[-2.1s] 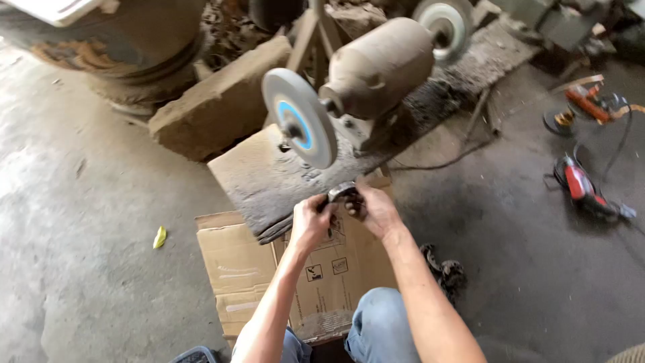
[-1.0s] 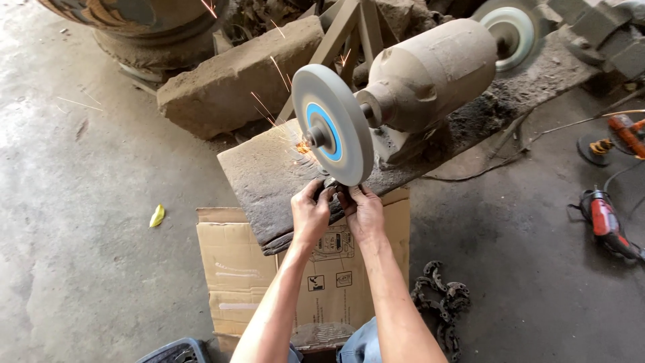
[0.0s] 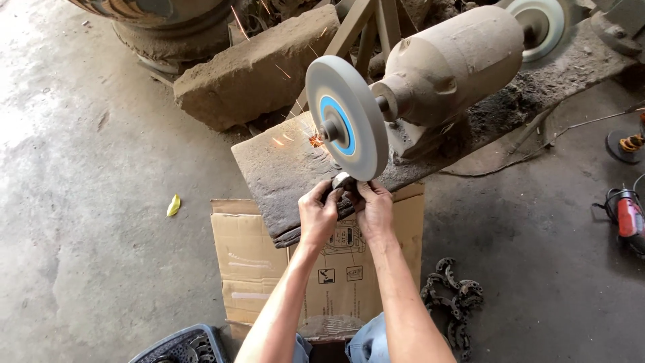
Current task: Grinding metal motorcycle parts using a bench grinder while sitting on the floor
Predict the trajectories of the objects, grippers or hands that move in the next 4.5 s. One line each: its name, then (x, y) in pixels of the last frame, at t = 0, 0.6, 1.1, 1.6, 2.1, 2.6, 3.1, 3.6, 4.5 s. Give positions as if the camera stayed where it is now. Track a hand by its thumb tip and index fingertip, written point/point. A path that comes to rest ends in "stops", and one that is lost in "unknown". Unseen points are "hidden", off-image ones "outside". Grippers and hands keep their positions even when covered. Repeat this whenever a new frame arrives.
left hand: (338, 189)/(339, 184) (343, 184)/(345, 177) (325, 192)/(325, 181) (337, 186)/(338, 179) (346, 185)/(346, 176) (341, 191)/(337, 180) (337, 191)/(336, 180) (339, 196)/(336, 185) (330, 192)/(325, 181)
right hand: (361, 175)/(360, 173) (366, 175)/(367, 173) (348, 175)/(347, 172) (359, 176)/(359, 172) (367, 173)/(367, 171) (358, 172)/(358, 171) (358, 176)/(358, 175) (358, 177)/(361, 175) (349, 176)/(350, 178)

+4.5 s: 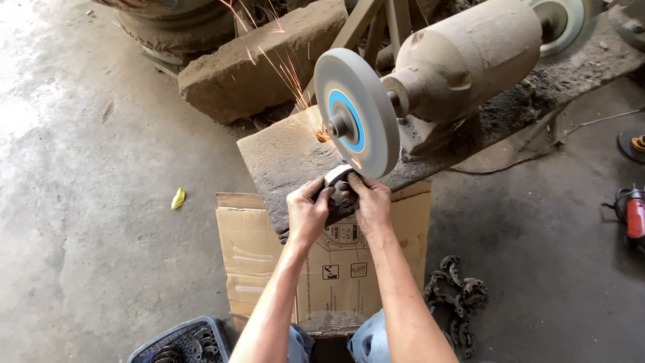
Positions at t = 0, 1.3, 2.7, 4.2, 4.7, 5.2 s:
left hand: (333, 190)/(327, 178) (331, 194)/(326, 181) (324, 201)/(321, 189) (331, 193)/(326, 181) (319, 194)/(317, 182) (335, 197)/(332, 185)
right hand: (351, 174)/(351, 176) (348, 178)/(350, 184) (345, 184)/(346, 183) (349, 177)/(349, 178) (339, 179)/(340, 178) (352, 180)/(353, 181)

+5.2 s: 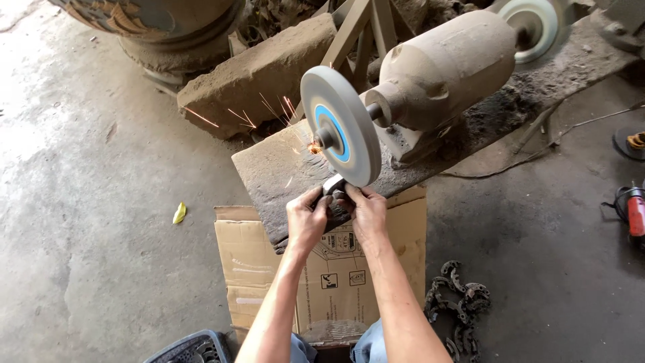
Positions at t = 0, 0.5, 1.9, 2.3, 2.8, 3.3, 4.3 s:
curved metal clutch shoe: (335, 186) (330, 180) (327, 182) (337, 182) (324, 185) stops
left hand: (329, 199)/(326, 188) (322, 195)/(319, 185) (320, 196)/(317, 185) (331, 188)/(328, 176) (314, 202)/(310, 190) (318, 197)/(314, 184) (311, 194)/(309, 183)
right hand: (347, 183)/(348, 183) (340, 181)/(340, 181) (341, 180)/(341, 182) (354, 180)/(355, 183) (335, 187)/(337, 185) stops

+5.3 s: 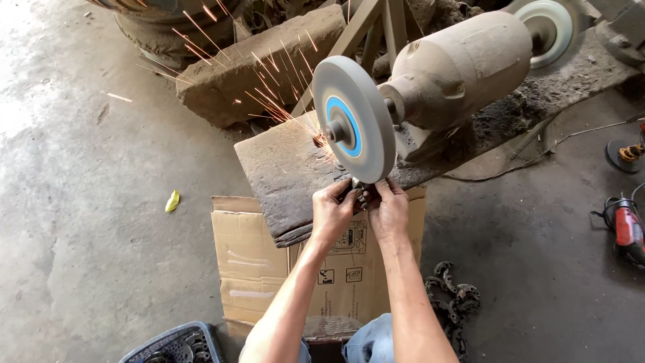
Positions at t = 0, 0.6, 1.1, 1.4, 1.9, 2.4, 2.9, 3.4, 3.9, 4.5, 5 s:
curved metal clutch shoe: (359, 186) (357, 182) (360, 182) (365, 181) (373, 183) (362, 182) (372, 183) (363, 183) (362, 181) (371, 177) (350, 181)
left hand: (355, 191)/(352, 179) (350, 191)/(350, 182) (356, 186)/(356, 179) (362, 184)/(361, 176) (371, 181)/(369, 174) (357, 188)/(356, 180) (367, 181)/(367, 173) (358, 195)/(360, 186) (355, 199)/(353, 187) (365, 190)/(364, 178) (336, 197)/(334, 181)
right hand: (377, 170)/(377, 171) (376, 178)/(376, 176) (382, 174)/(381, 171) (387, 170)/(386, 168) (393, 168)/(394, 167) (386, 175)/(384, 173) (396, 170)/(394, 169) (379, 173)/(378, 172) (374, 176)/(375, 174) (388, 169)/(386, 169) (363, 181)/(362, 177)

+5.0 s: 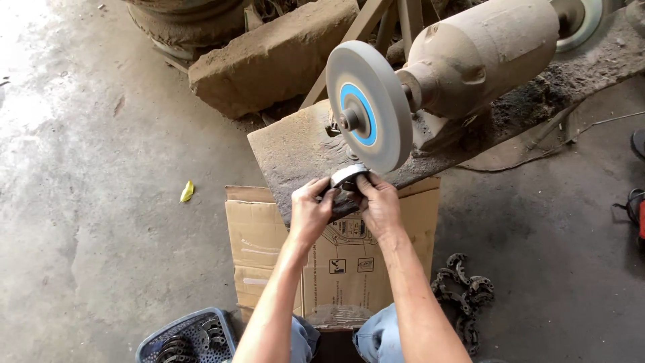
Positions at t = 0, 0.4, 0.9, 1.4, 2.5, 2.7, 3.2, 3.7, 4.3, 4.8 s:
left hand: (335, 191)/(331, 176) (345, 184)/(343, 172) (347, 182)/(344, 173) (337, 183)/(337, 172) (337, 186)/(330, 174) (342, 183)/(340, 173) (332, 196)/(332, 183) (330, 189)/(327, 179) (329, 188)/(326, 177) (337, 195)/(336, 183)

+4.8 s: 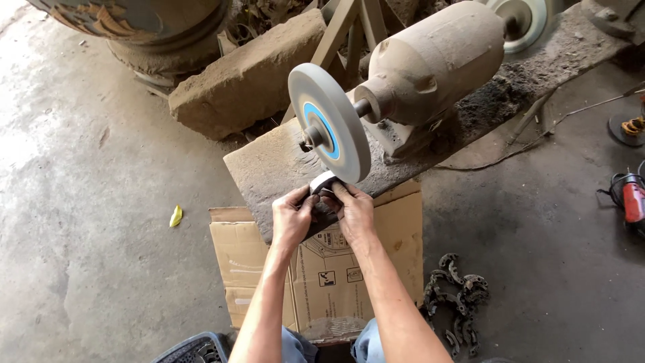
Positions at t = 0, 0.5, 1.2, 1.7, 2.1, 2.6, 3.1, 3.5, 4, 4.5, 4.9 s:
curved metal clutch shoe: (324, 182) (322, 179) (322, 180) (325, 182) (340, 181) (345, 182) (342, 182) (334, 179) (333, 183) (318, 180) (322, 177)
left hand: (316, 199)/(314, 188) (314, 194)/(310, 183) (318, 190)/(313, 180) (314, 193)/(311, 179) (338, 194)/(335, 186) (345, 194)/(346, 184) (342, 191)/(341, 183) (328, 197)/(325, 185) (333, 198)/(335, 189) (307, 199)/(307, 186) (312, 194)/(311, 183)
right hand: (336, 183)/(336, 182) (332, 180)/(332, 179) (339, 180)/(338, 179) (339, 184)/(339, 180) (352, 173)/(353, 174) (357, 170)/(359, 175) (352, 168)/(354, 171) (346, 173)/(346, 173) (340, 171)/(343, 174) (327, 180)/(329, 178) (333, 177)/(333, 175)

